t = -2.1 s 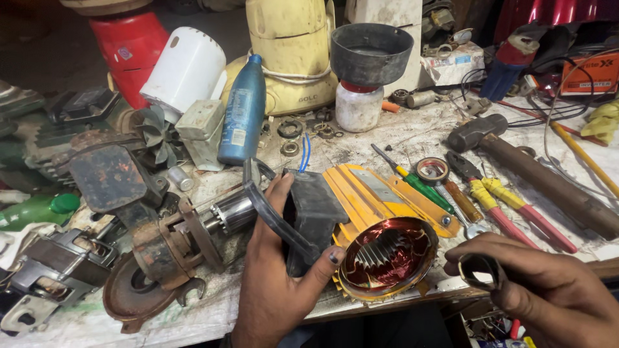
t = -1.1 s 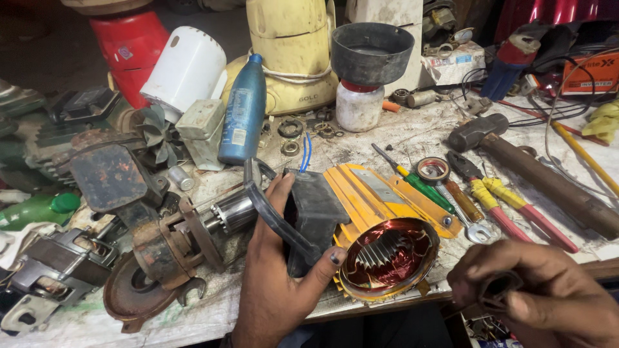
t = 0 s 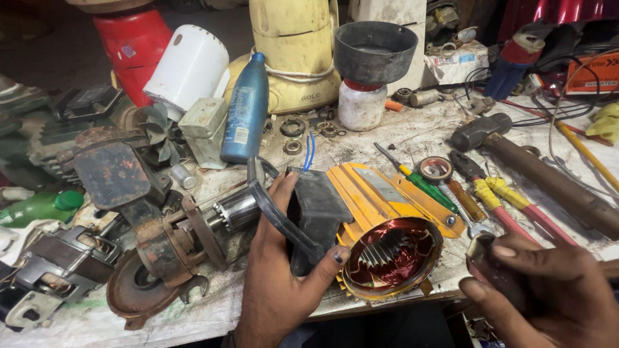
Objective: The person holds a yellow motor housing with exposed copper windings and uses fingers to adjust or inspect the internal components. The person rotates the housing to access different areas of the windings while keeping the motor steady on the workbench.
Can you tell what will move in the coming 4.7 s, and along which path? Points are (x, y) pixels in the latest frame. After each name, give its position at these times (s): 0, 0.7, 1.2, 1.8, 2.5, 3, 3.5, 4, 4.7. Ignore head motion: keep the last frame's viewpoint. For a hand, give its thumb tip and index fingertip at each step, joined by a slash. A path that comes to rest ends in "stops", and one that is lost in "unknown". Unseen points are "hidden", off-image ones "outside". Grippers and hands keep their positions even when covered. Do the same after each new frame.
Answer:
folded reddish-brown sandpaper: (497, 271) (449, 285) hidden hidden hidden hidden hidden hidden hidden
right hand: (480, 283)/(513, 264) (436, 279)/(434, 246) (393, 274)/(393, 245) (443, 300)/(400, 246) (433, 296)/(401, 249) (465, 306)/(413, 265) (453, 293)/(410, 258) (433, 282)/(403, 252) (430, 286)/(405, 256)

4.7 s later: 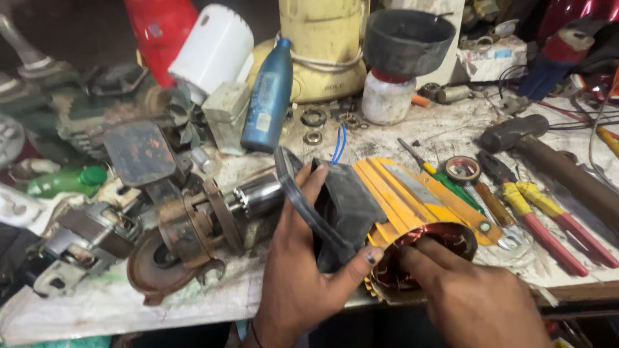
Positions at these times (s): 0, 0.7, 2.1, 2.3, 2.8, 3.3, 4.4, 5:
right hand: (444, 289)/(420, 256) (445, 284)/(424, 255) (447, 290)/(402, 250) (445, 289)/(402, 251) (468, 301)/(425, 260) (464, 291)/(438, 259) (465, 288)/(439, 266) (459, 302)/(419, 262)

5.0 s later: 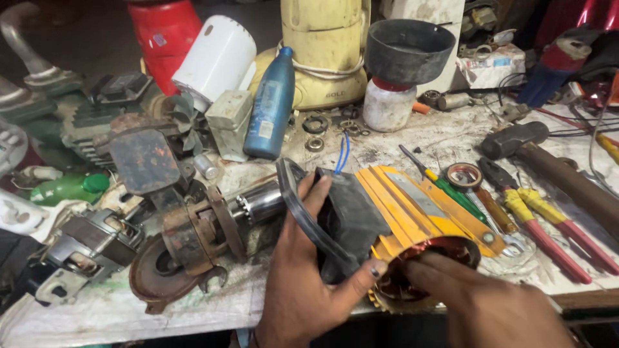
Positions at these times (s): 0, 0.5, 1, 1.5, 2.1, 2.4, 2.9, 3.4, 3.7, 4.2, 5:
right hand: (462, 309)/(420, 268) (441, 289)/(415, 262) (447, 300)/(404, 261) (459, 298)/(419, 262) (449, 294)/(400, 256) (451, 293)/(420, 266) (454, 294)/(414, 263) (469, 306)/(428, 272) (460, 293)/(429, 267) (468, 298)/(431, 265) (457, 295)/(420, 264)

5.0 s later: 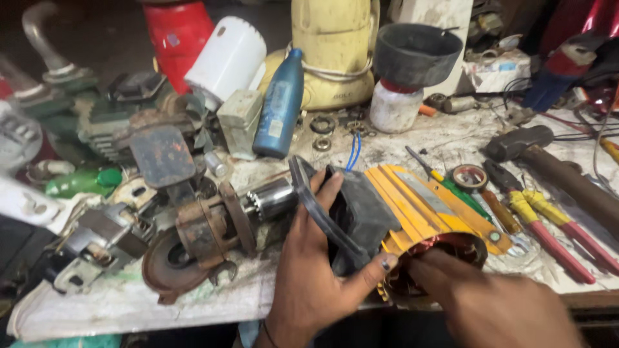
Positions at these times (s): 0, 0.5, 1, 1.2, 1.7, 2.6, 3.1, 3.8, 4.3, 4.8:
yellow motor housing with copper windings: (413, 237) (401, 230) (396, 228) (397, 229) (398, 229) (415, 229) stops
folded reddish-brown sandpaper: hidden (517, 272) (480, 262) (503, 265) (498, 280) hidden hidden (419, 259) (430, 260) hidden
left hand: (389, 259)/(332, 172) (374, 248)/(323, 171) (368, 242)/(315, 170) (370, 243)/(316, 171) (372, 244)/(317, 169) (388, 249)/(330, 169) (390, 248)/(332, 168) (391, 251)/(333, 168) (391, 250)/(333, 166) (396, 254)/(335, 168)
right hand: (460, 296)/(424, 265) (565, 293)/(540, 261) (516, 281)/(513, 247) (517, 285)/(508, 237) (500, 298)/(510, 234) (485, 307)/(434, 263) (488, 302)/(438, 262) (465, 303)/(434, 266) (458, 291)/(437, 260) (454, 284)/(433, 254)

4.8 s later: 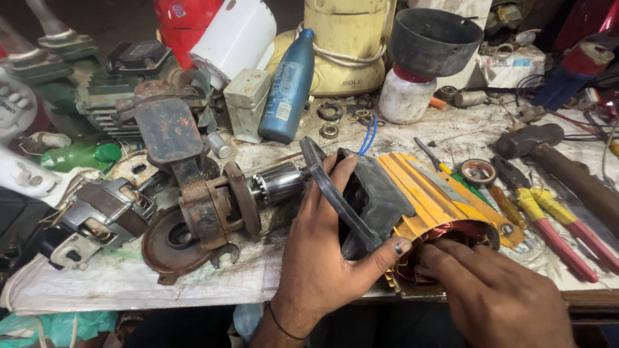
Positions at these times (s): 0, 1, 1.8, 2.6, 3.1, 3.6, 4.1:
right hand: (453, 278)/(434, 247) (477, 298)/(427, 255) (481, 295)/(437, 253) (452, 287)/(436, 254) (450, 290)/(431, 253) (450, 298)/(425, 254) (451, 297)/(421, 254)

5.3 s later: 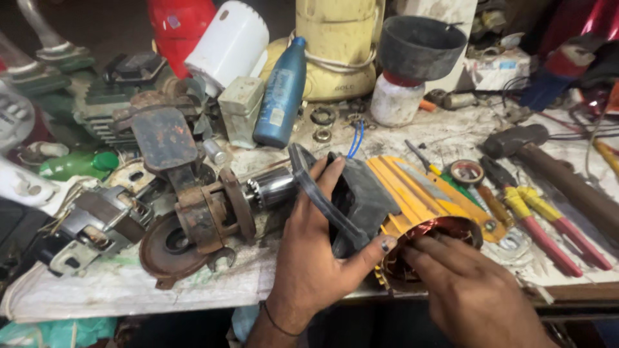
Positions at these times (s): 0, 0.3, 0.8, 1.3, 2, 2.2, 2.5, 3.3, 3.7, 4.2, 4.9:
right hand: (441, 282)/(416, 250) (439, 280)/(410, 249) (444, 289)/(412, 251) (446, 289)/(426, 261) (446, 292)/(426, 257) (451, 289)/(421, 259) (444, 282)/(416, 250) (441, 296)/(421, 266) (447, 293)/(417, 256) (451, 306)/(431, 272) (425, 293)/(408, 261)

